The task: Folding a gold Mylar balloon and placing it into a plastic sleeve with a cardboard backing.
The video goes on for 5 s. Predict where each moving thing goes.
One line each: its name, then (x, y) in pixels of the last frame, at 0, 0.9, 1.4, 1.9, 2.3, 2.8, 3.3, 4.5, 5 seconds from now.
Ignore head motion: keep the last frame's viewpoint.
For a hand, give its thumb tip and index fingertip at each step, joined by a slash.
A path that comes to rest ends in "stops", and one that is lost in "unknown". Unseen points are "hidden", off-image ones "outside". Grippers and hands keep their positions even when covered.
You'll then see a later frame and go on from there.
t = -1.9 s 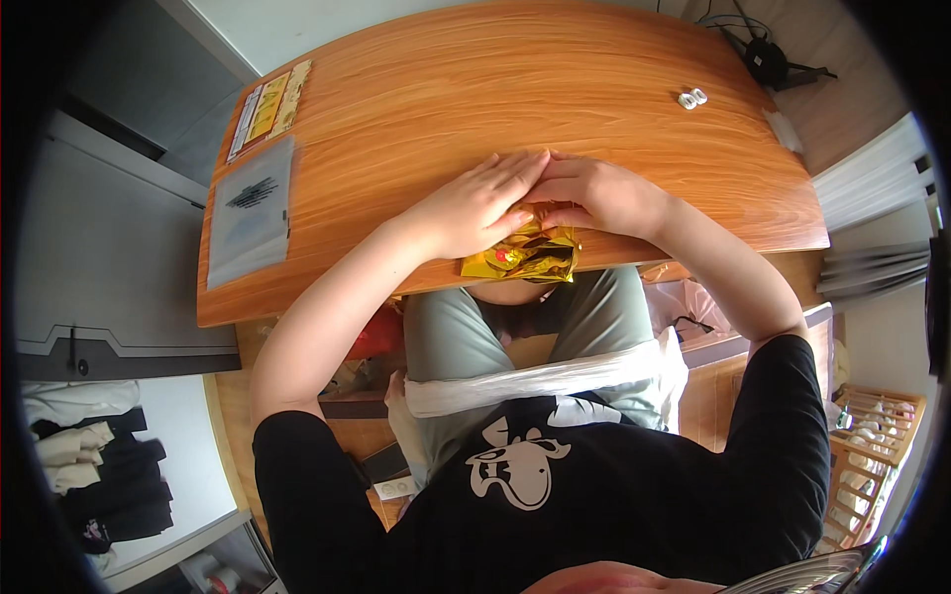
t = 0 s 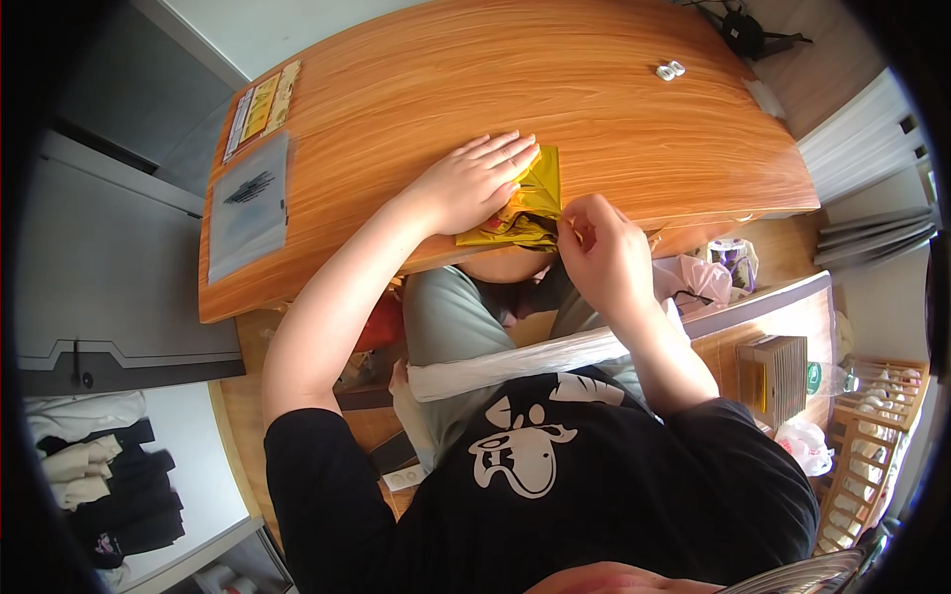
gold Mylar balloon: (528, 205) (524, 206) (521, 204) (520, 209) (508, 201) (505, 198) (505, 199) (519, 190) (546, 184)
right hand: (561, 226)/(567, 219) (576, 249)/(555, 212) (559, 212)/(546, 204) (535, 177)/(532, 175) (519, 167)/(520, 166) (516, 164)/(523, 165) (515, 165)/(522, 165) (558, 241)/(537, 217) (526, 238)/(523, 214)

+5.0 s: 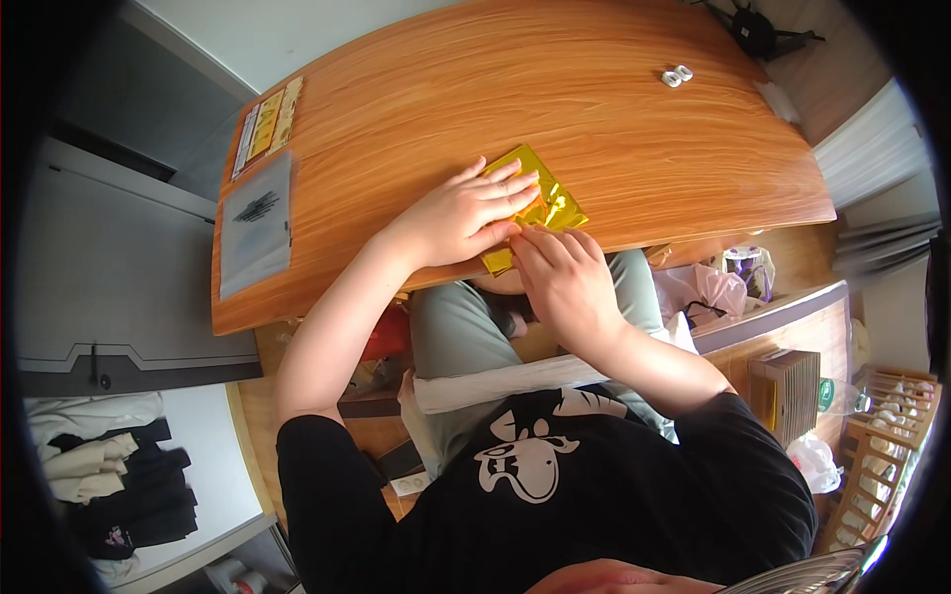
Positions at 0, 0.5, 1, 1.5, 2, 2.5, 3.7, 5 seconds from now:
gold Mylar balloon: (544, 205) (518, 215) (522, 215) (508, 207) (518, 214) (526, 213) (533, 214) (527, 220)
left hand: (512, 232)/(538, 191) (511, 240)/(537, 194) (503, 214)/(536, 180) (485, 176)/(498, 182) (504, 212)/(533, 168) (496, 214)/(535, 173) (499, 225)/(538, 188) (513, 223)/(540, 183)
right hand: (523, 262)/(520, 237) (523, 255)/(514, 192) (540, 210)/(540, 182) (554, 198)/(543, 175) (551, 207)/(542, 193) (575, 210)/(579, 191) (594, 223)/(595, 208) (568, 230)/(543, 217)

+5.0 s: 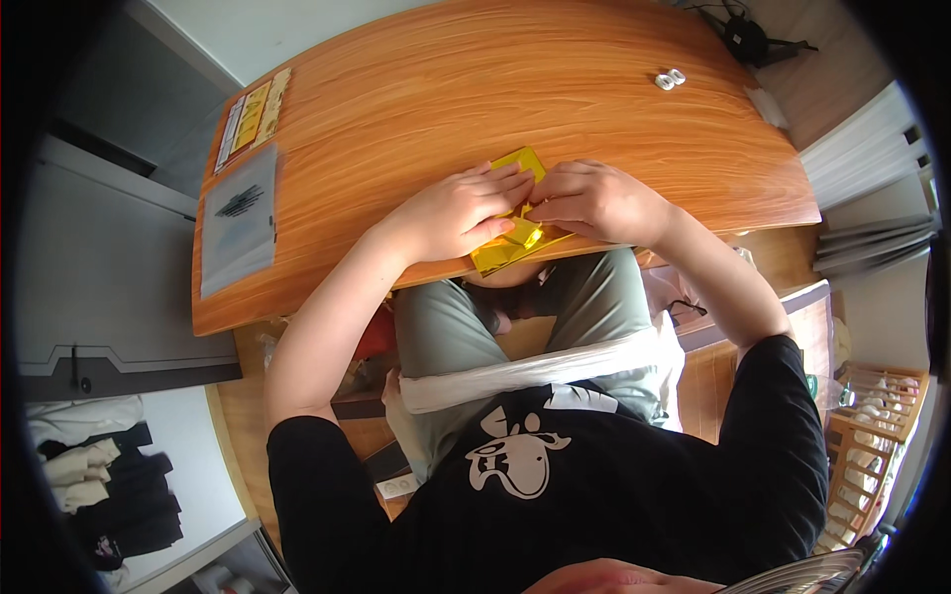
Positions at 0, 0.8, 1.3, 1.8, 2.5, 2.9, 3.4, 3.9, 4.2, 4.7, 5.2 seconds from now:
gold Mylar balloon: (520, 217) (514, 208) (501, 211) (505, 209) (504, 207) (500, 209) (498, 209) (500, 208) (496, 209) stops
left hand: (506, 219)/(533, 181) (511, 237)/(511, 205) (457, 203)/(429, 183) (470, 187)/(440, 152) (477, 204)/(454, 150) (456, 226)/(434, 196) (455, 211)/(441, 188) (458, 203)/(452, 181) (464, 212)/(454, 184) (450, 229)/(431, 202) (449, 235)/(436, 216)
right hand: (561, 228)/(538, 214) (549, 221)/(544, 211) (528, 213)/(520, 190) (532, 194)/(535, 187) (530, 218)/(520, 196) (528, 219)/(514, 196) (527, 217)/(514, 195) (528, 206)/(536, 202) (522, 216)/(514, 196) (520, 222)/(508, 197) (522, 226)/(511, 201)

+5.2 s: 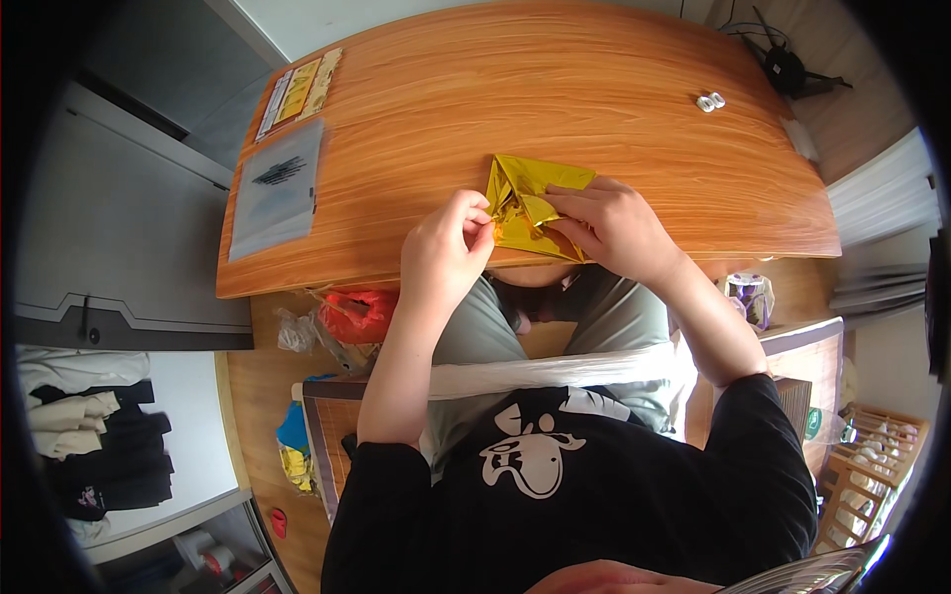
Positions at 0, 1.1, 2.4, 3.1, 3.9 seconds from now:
left hand: (489, 226)/(479, 206) (487, 268)/(482, 243) (517, 290)/(517, 251) (404, 162)/(410, 132) (313, 101)/(312, 101)
right hand: (561, 225)/(552, 200) (528, 226)/(496, 215) (531, 277)/(516, 228) (539, 273)/(521, 241) (538, 268)/(522, 242)

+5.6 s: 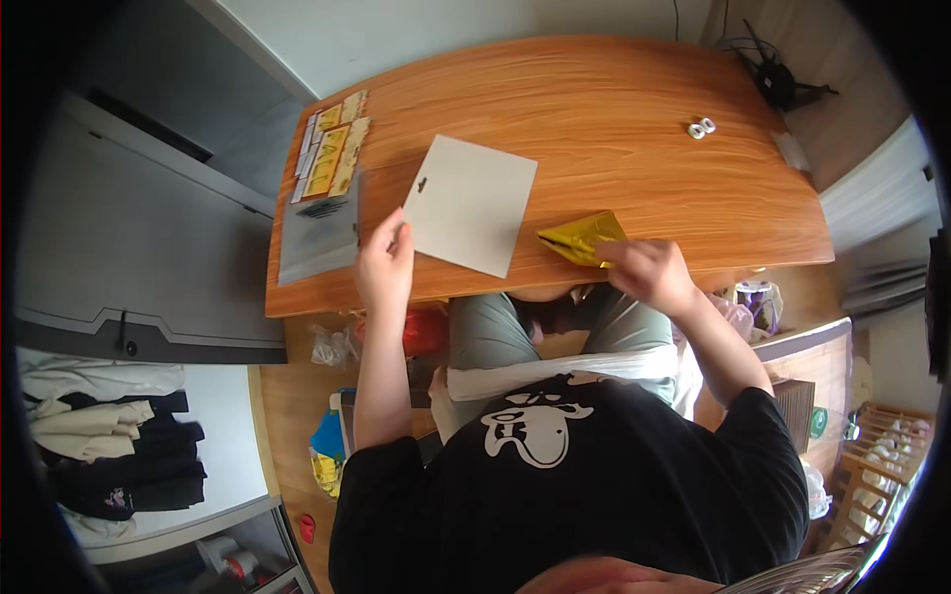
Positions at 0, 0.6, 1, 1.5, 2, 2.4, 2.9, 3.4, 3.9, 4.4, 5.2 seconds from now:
gold Mylar balloon: (585, 241) (746, 263) (751, 312) (645, 228) (551, 194) (546, 205) (537, 212) (538, 224) (539, 236) (541, 237) (531, 233)
cardboard backing with printed front: (470, 205) (562, 199) (536, 210) (536, 210) (536, 210) (536, 210) (536, 210) (536, 210) (530, 232) stops
small white ribbon roll: (695, 131) (695, 131) (684, 127) (546, 195) hidden hidden hidden hidden hidden hidden hidden
left hand: (405, 225)/(396, 210) (576, 211)/(578, 193) (685, 133)/(677, 127) (536, 198)/(536, 183) (507, 219)/(497, 180) (533, 224)/(528, 176) (522, 243)/(532, 185) (512, 272)/(486, 179) (544, 257)/(527, 191) (544, 269)/(551, 213) (541, 272)/(540, 205)
right hand: (613, 271)/(605, 254) (768, 266)/(754, 253) (775, 314)/(768, 292) (677, 214)/(664, 200) (561, 171)/(564, 168) (558, 184)/(567, 151) (536, 235)/(542, 172) unknown

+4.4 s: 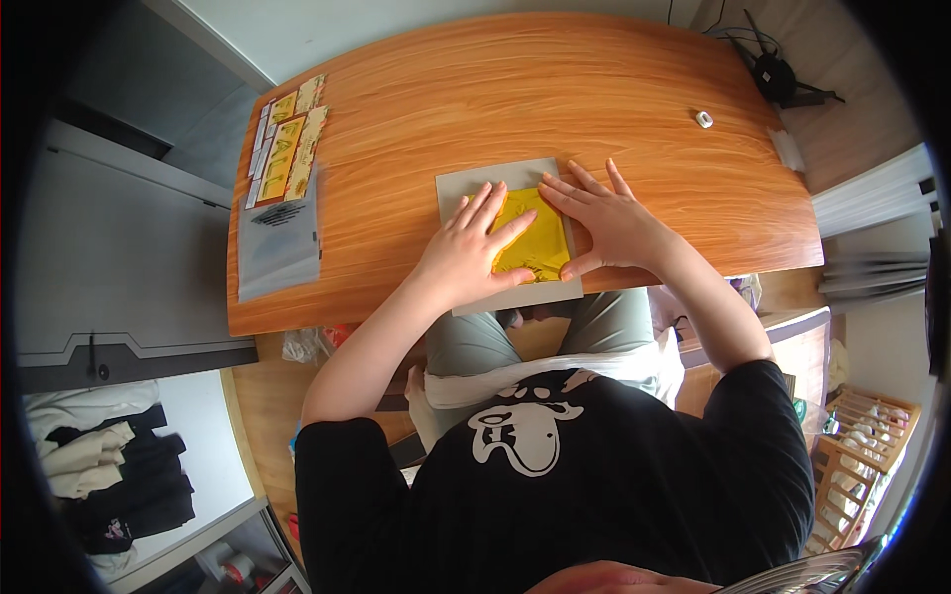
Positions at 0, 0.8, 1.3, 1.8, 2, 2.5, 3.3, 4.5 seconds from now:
left hand: (526, 273)/(534, 211) (523, 276)/(522, 203) (518, 286)/(507, 200) (497, 304)/(473, 206) (496, 306)/(470, 205) (522, 244)/(503, 183) (530, 261)/(504, 181) (308, 214)/(290, 205)
right hand: (567, 279)/(544, 186) (492, 245)/(521, 190) (496, 250)/(527, 193) (499, 260)/(527, 199) (493, 269)/(526, 199) (496, 261)/(520, 188) (567, 264)/(539, 180) unknown

